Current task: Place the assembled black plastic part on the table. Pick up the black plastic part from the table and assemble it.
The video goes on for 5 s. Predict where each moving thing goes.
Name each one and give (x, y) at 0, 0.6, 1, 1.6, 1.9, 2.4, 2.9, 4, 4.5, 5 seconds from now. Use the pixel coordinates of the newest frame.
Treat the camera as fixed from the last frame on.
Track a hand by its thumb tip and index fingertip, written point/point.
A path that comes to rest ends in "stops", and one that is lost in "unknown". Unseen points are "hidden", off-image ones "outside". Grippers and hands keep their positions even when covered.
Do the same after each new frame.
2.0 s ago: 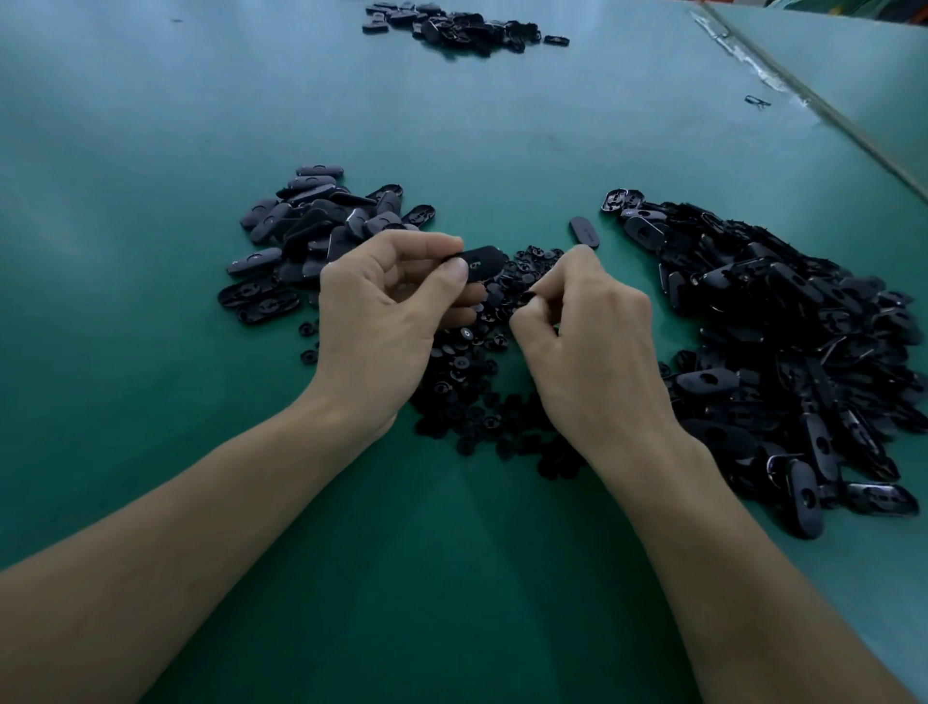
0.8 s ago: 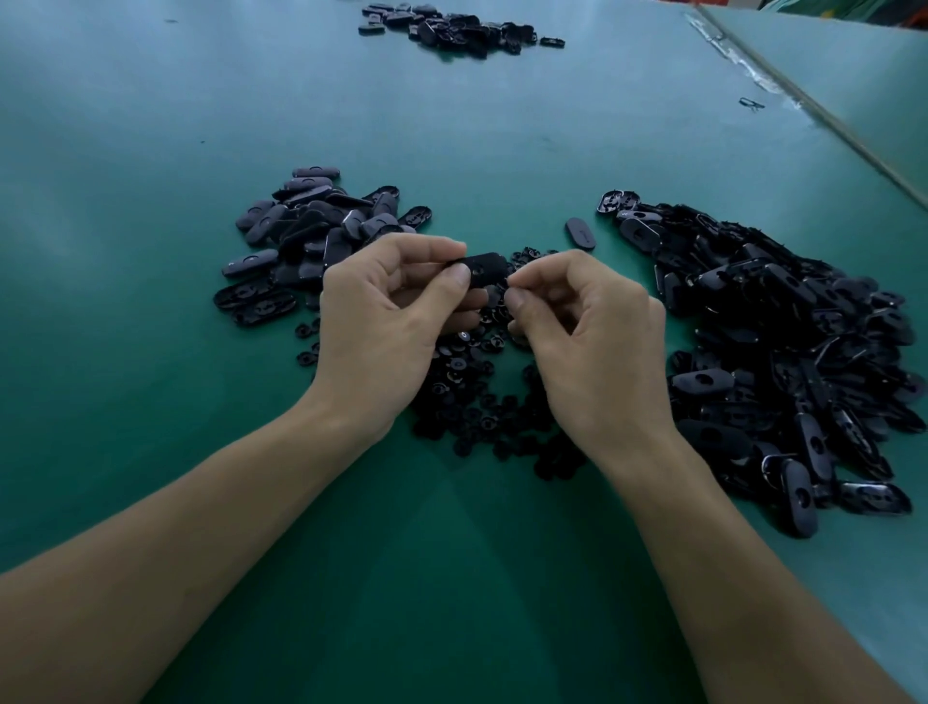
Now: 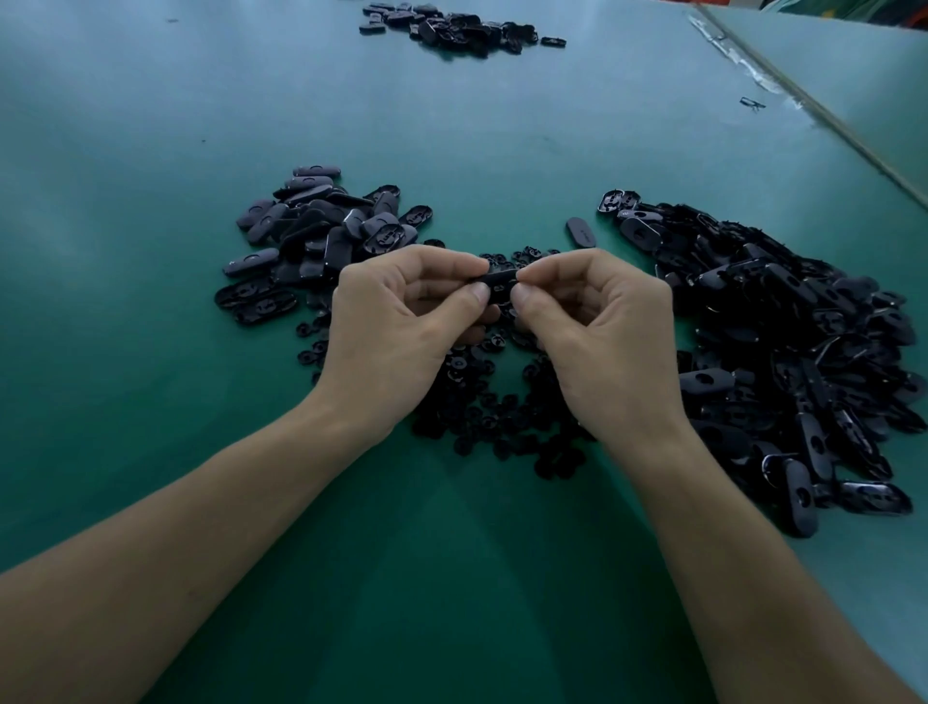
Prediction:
black oval plastic shell: (494, 282) (492, 281) (493, 283) (491, 285) (475, 279) (494, 287) (497, 290) hidden (329, 212) (329, 212)
black oval plastic shell: hidden hidden hidden hidden hidden hidden hidden (545, 279) (510, 284) (485, 274)
left hand: (483, 291)/(489, 271) (474, 284)/(478, 268) (479, 286)/(482, 270) (491, 293)/(498, 272) (487, 292)/(488, 272) (502, 300)/(498, 268) (499, 304)/(498, 270) (422, 262)/(319, 168) (472, 254)/(488, 271) (465, 264)/(469, 252)
right hand: (514, 287)/(515, 279) (536, 274)/(516, 251) (514, 277)/(515, 268) (503, 293)/(501, 286) (498, 292)/(485, 272) (506, 299)/(512, 274) (512, 298)/(516, 294) (539, 277)/(563, 288) (497, 289)/(505, 251) (509, 325)/(490, 309)

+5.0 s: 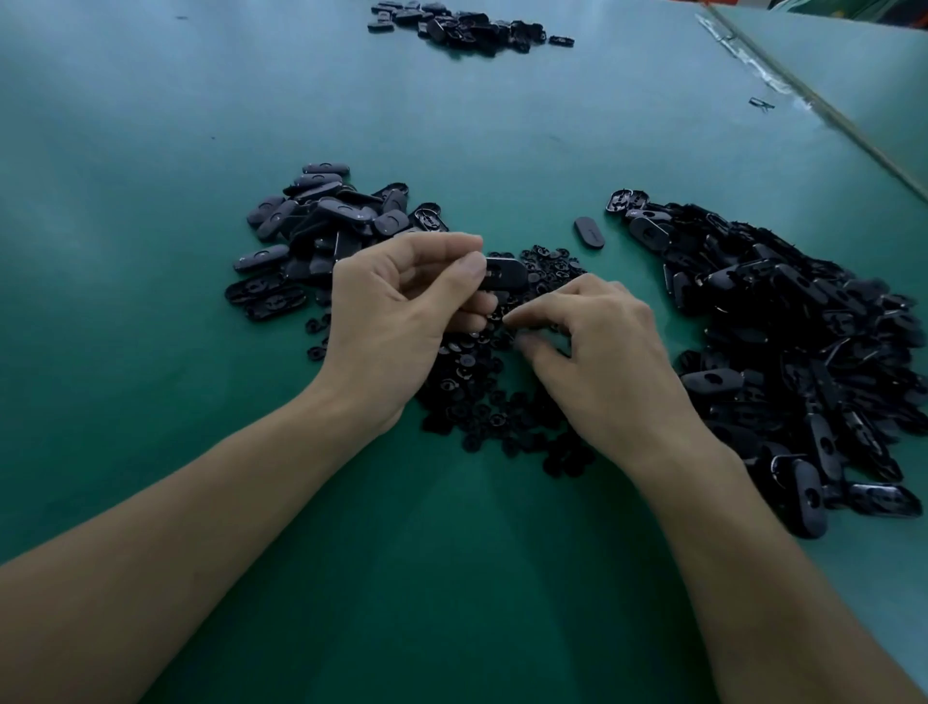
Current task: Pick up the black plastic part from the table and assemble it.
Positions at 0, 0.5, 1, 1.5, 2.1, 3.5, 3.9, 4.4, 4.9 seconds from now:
small round black button: hidden (519, 314) (535, 277) (546, 269) (562, 257) (536, 261) (523, 278) hidden hidden
left hand: (477, 263)/(482, 251) (471, 269)/(479, 250) (475, 275)/(484, 252) (480, 281)/(486, 261) (486, 282)/(493, 266) (527, 305)/(539, 264) (486, 256)/(498, 251) (501, 294)/(513, 269) (503, 296)/(514, 271)
right hand: (520, 324)/(501, 308) (528, 298)/(518, 315) (548, 275)/(533, 267) (546, 278)/(548, 261) (563, 265)/(568, 262) (539, 266)/(537, 253) (522, 282)/(519, 270) (520, 289)/(521, 281) (522, 290)/(521, 282)

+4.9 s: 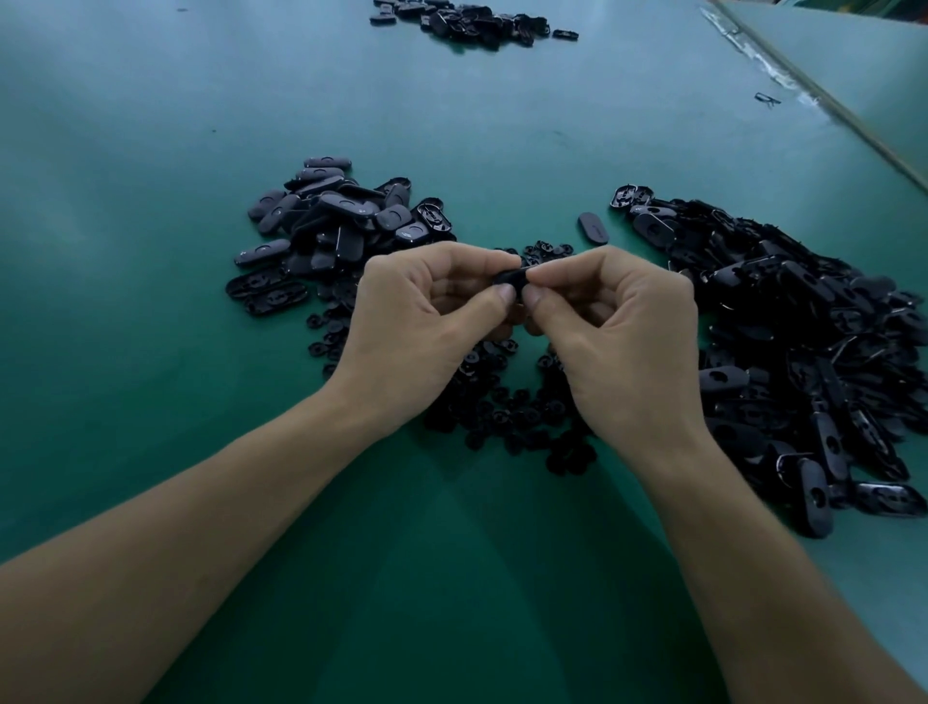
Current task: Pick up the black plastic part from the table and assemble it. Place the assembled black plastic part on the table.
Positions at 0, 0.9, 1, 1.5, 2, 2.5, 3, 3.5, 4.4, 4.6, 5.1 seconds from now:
black oval plastic shell: (512, 283) (514, 285) (517, 286) (517, 290) (519, 289) (505, 291) (383, 216) (332, 196) stops
black oval plastic shell: hidden hidden hidden hidden hidden hidden hidden (645, 240) (564, 235) (500, 265) (494, 277)
left hand: (507, 293)/(517, 268) (513, 297)/(521, 271) (519, 300)/(523, 268) (517, 304)/(524, 273) (520, 297)/(521, 274) (502, 291)/(500, 269) (435, 246)/(378, 202) (465, 256)/(426, 185) (479, 258)/(470, 223) (504, 271)/(502, 243) (490, 268)/(494, 256)
right hand: (526, 287)/(525, 279) (524, 298)/(531, 272) (525, 299)/(533, 281) (527, 301)/(533, 292) (531, 294)/(537, 283) (531, 282)/(520, 274) (652, 262)/(637, 229) (659, 250)/(648, 207) (569, 240)/(583, 215) (513, 285)/(507, 260) (524, 314)/(534, 316)

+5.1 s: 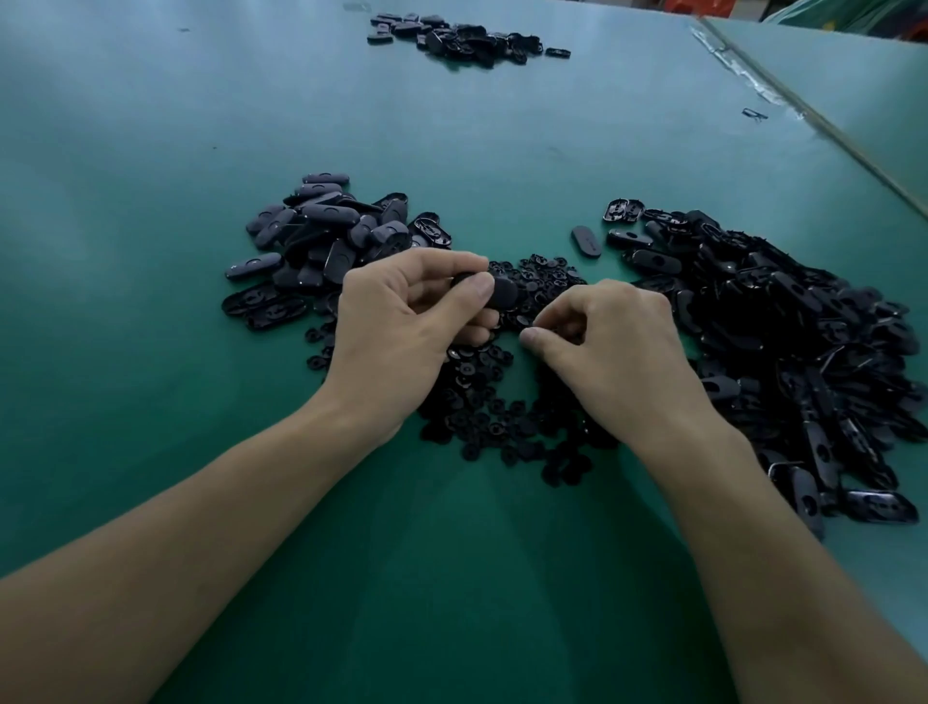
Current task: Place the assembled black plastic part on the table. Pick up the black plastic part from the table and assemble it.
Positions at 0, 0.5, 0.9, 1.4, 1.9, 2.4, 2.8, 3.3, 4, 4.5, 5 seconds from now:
black oval plastic shell: (489, 290) (493, 289) (495, 290) (502, 289) (504, 285) (500, 290) (502, 298) (493, 295) (507, 295) (504, 296) (466, 266)
small round black button: hidden (541, 294) (517, 299) (533, 295) (531, 279) (518, 293) hidden hidden hidden hidden hidden
left hand: (484, 281)/(489, 270) (480, 287)/(488, 265) (479, 293)/(492, 269) (491, 302)/(492, 280) (518, 301)/(522, 268) (489, 287)/(498, 266) (502, 307)/(509, 283) (516, 310)/(510, 279) (507, 307)/(511, 278) (509, 309)/(510, 278) (458, 270)/(462, 251)
right hand: (518, 325)/(528, 327) (546, 286)/(539, 292) (523, 302)/(513, 287) (532, 299)/(531, 287) (531, 284)/(530, 275) (517, 297)/(515, 286) (515, 301)/(516, 291) (514, 301)/(508, 285) (519, 311)/(520, 287) (520, 307)/(520, 299) (539, 307)/(532, 271)

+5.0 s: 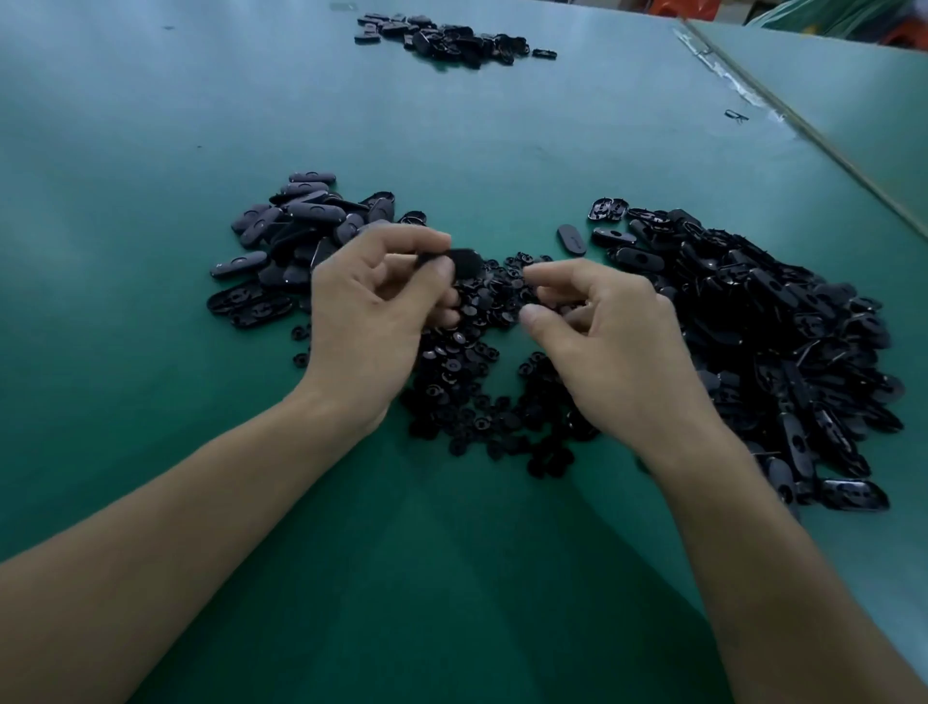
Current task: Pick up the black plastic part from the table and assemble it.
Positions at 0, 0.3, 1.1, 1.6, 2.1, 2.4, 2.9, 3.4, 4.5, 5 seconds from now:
black oval plastic shell: (452, 264) (359, 229) hidden hidden hidden hidden hidden hidden hidden hidden
black oval plastic shell: hidden hidden (509, 298) (500, 291) (477, 270) (474, 271) (478, 275) (477, 274) (483, 293) (488, 298)
small round black button: hidden hidden hidden hidden hidden hidden (495, 320) (498, 312) (503, 297) hidden
left hand: (445, 268)/(448, 249) (406, 246)/(345, 208) (497, 293)/(495, 266) (496, 304)/(500, 273) (462, 279)/(472, 255) (458, 276)/(468, 252) (467, 278)/(475, 255) (464, 277)/(475, 255) (484, 301)/(494, 267) (490, 308)/(501, 272)
right hand: (524, 304)/(517, 269) (661, 360)/(626, 324) (505, 287)/(521, 267) (524, 280)/(533, 268) (523, 302)/(517, 282) (503, 314)/(499, 303) (500, 316)/(495, 302) (505, 306)/(492, 299) (503, 301)/(498, 284) (503, 302)/(501, 290)

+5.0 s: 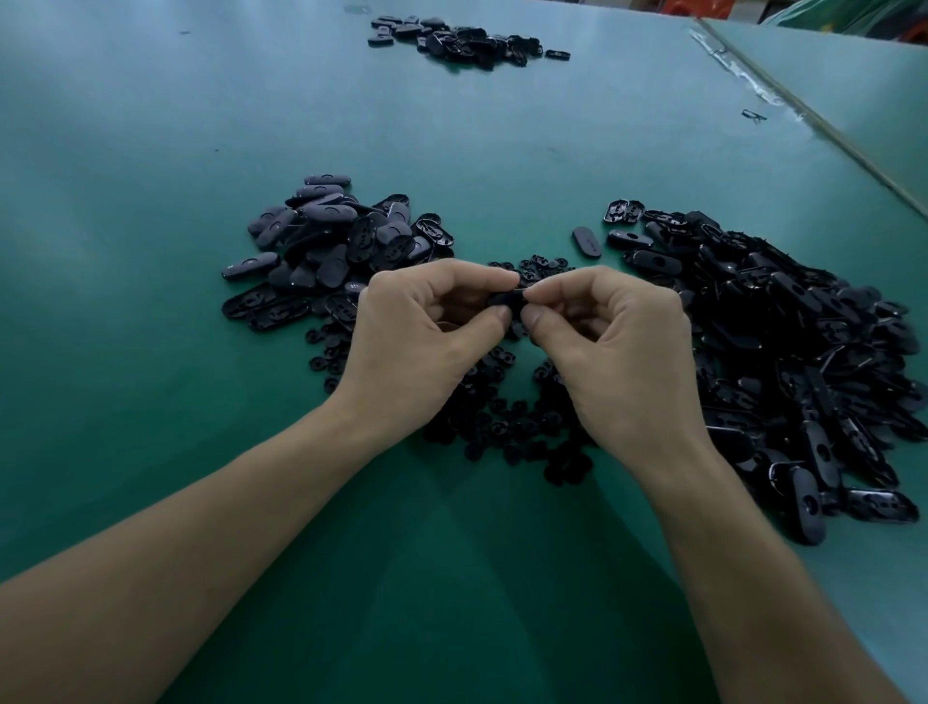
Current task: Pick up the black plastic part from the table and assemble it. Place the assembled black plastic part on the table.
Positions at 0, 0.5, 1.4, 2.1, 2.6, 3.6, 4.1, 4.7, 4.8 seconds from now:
black oval plastic shell: (508, 302) (513, 309) (509, 293) (515, 297) (456, 245) (363, 258) stops
black oval plastic shell: hidden hidden hidden hidden hidden (544, 279) (517, 297) (521, 298) (509, 295)
left hand: (507, 311)/(519, 275) (511, 323)/(529, 296) (510, 307)/(518, 275) (516, 312)/(517, 272) (445, 258)/(459, 229) (512, 293)/(509, 254) (503, 295)/(510, 270) (526, 311)/(529, 267) (525, 300)/(528, 261)
right hand: (520, 305)/(519, 293) (519, 314)/(552, 305) (523, 306)/(518, 276) (526, 308)/(531, 302) (623, 298)/(609, 249) (560, 276)/(560, 241) (533, 301)/(535, 287) (544, 289)/(552, 262) (550, 290)/(543, 261)

